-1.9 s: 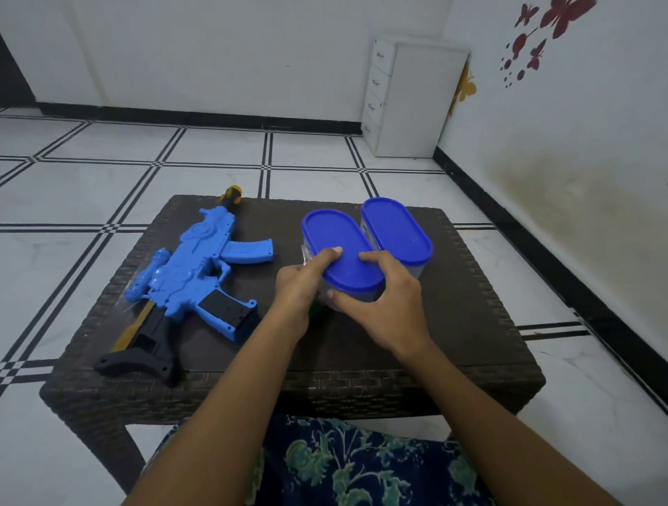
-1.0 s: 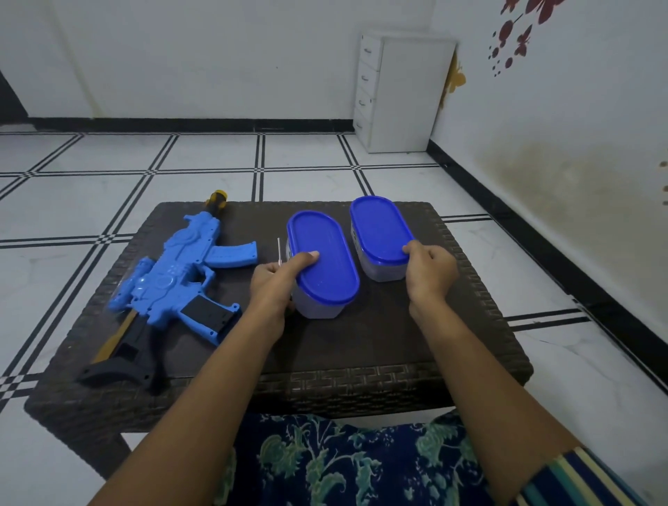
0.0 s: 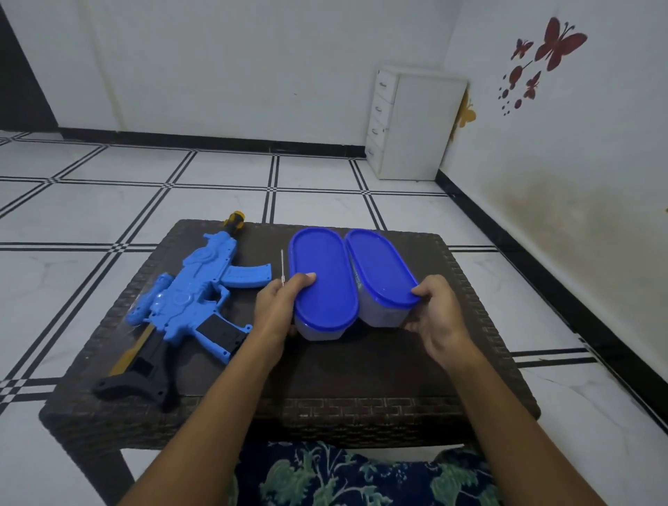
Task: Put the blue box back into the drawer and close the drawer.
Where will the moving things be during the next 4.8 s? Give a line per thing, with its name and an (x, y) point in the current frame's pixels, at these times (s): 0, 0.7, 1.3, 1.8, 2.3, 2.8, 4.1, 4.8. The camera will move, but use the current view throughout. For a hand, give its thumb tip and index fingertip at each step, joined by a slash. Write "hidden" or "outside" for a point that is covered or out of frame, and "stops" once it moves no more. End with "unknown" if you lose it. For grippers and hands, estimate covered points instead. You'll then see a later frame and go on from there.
oval plastic box with blue lid: (323, 281) (319, 272) (339, 178) outside outside outside outside outside
oval plastic box with blue lid: (383, 273) (376, 265) (403, 191) outside outside outside outside outside
green-handled screwdriver: (283, 279) (280, 266) (302, 167) outside outside outside outside outside
left hand: (313, 271)/(309, 284) (313, 267)/(300, 282) (330, 173)/(316, 185) outside outside outside outside outside
right hand: (409, 289)/(417, 290) (397, 290)/(392, 270) (423, 213)/(422, 207) outside outside outside outside outside

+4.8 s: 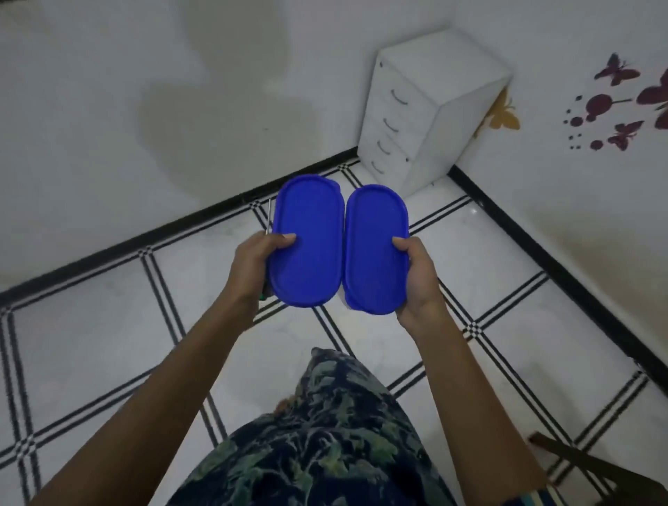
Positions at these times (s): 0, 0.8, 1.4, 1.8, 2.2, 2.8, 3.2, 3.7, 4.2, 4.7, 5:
oval plastic box with blue lid: (306, 241) (349, 16) (375, 20) (373, 63) (368, 62) (378, 50) (375, 50) (388, 73) (389, 92) stops
oval plastic box with blue lid: (376, 249) (382, 45) (393, 47) (389, 83) (385, 98) (381, 100) (393, 76) (401, 99) (400, 110) (403, 96) (403, 96)
green-handled screwdriver: (268, 235) (330, 27) (362, 29) (360, 70) (356, 67) (366, 55) (367, 66) (369, 80) (373, 86) (376, 92) (384, 83)
white drawer with metal handle: (401, 98) (401, 98) (401, 98) (401, 98) (398, 95) (394, 98) (385, 78) (376, 96) stops
left hand: (299, 235)/(292, 244) (349, 16)/(343, 45) (376, 24)/(370, 44) (372, 65)/(369, 78) (367, 64)/(363, 77) (378, 51)/(372, 67) (377, 52)/(374, 65) (391, 76)/(385, 87) (393, 93)/(386, 103) (384, 93)/(377, 94) (384, 78)/(380, 82)
right hand: (390, 243)/(379, 241) (381, 42)/(381, 50) (393, 40)/(392, 53) (386, 76)/(390, 87) (377, 94)/(397, 95) (374, 93)/(386, 103) (397, 73)/(390, 83) (406, 95)/(403, 107) (410, 110)/(409, 116) (394, 96)/(410, 103) (387, 89)/(401, 100)

